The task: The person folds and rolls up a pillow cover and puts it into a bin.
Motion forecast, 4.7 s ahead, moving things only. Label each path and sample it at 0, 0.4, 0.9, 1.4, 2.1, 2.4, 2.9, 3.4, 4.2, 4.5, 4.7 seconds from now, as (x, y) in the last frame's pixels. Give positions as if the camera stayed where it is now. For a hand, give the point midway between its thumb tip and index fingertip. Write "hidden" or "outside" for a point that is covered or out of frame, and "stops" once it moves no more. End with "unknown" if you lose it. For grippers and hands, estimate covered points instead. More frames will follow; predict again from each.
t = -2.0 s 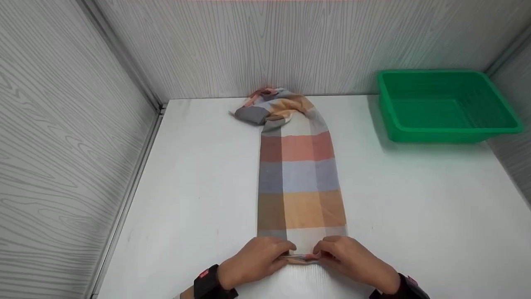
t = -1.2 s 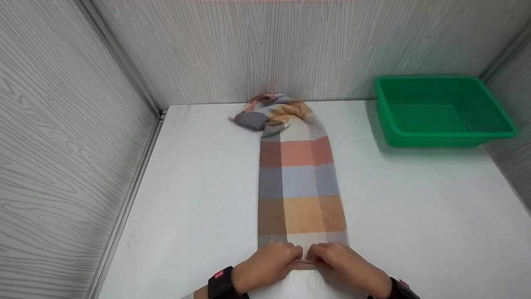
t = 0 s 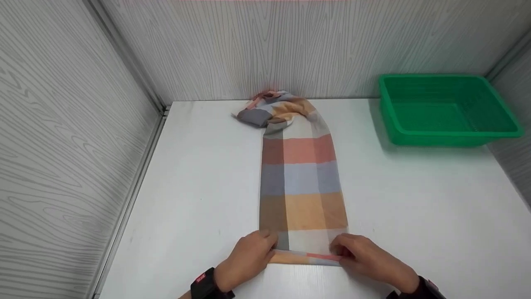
left hand: (272, 246) (297, 259) (298, 255) (297, 253) (296, 250) (287, 248) (289, 240) (292, 238) (289, 244) stops
right hand: (332, 252) (331, 250) (330, 250) (320, 257) (327, 250) (326, 246) (323, 243) (322, 240) stops

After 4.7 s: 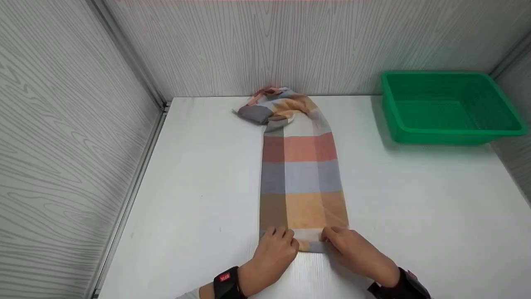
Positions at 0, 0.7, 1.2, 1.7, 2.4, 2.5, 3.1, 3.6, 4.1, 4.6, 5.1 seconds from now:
left hand: (286, 239) (289, 233) (290, 236) (293, 237) (290, 228) (290, 228) (289, 225) (285, 228) (285, 224) stops
right hand: (322, 238) (324, 240) (321, 234) (319, 232) (327, 233) (329, 234) (330, 226) (327, 224) (329, 226) (326, 231) (324, 223)

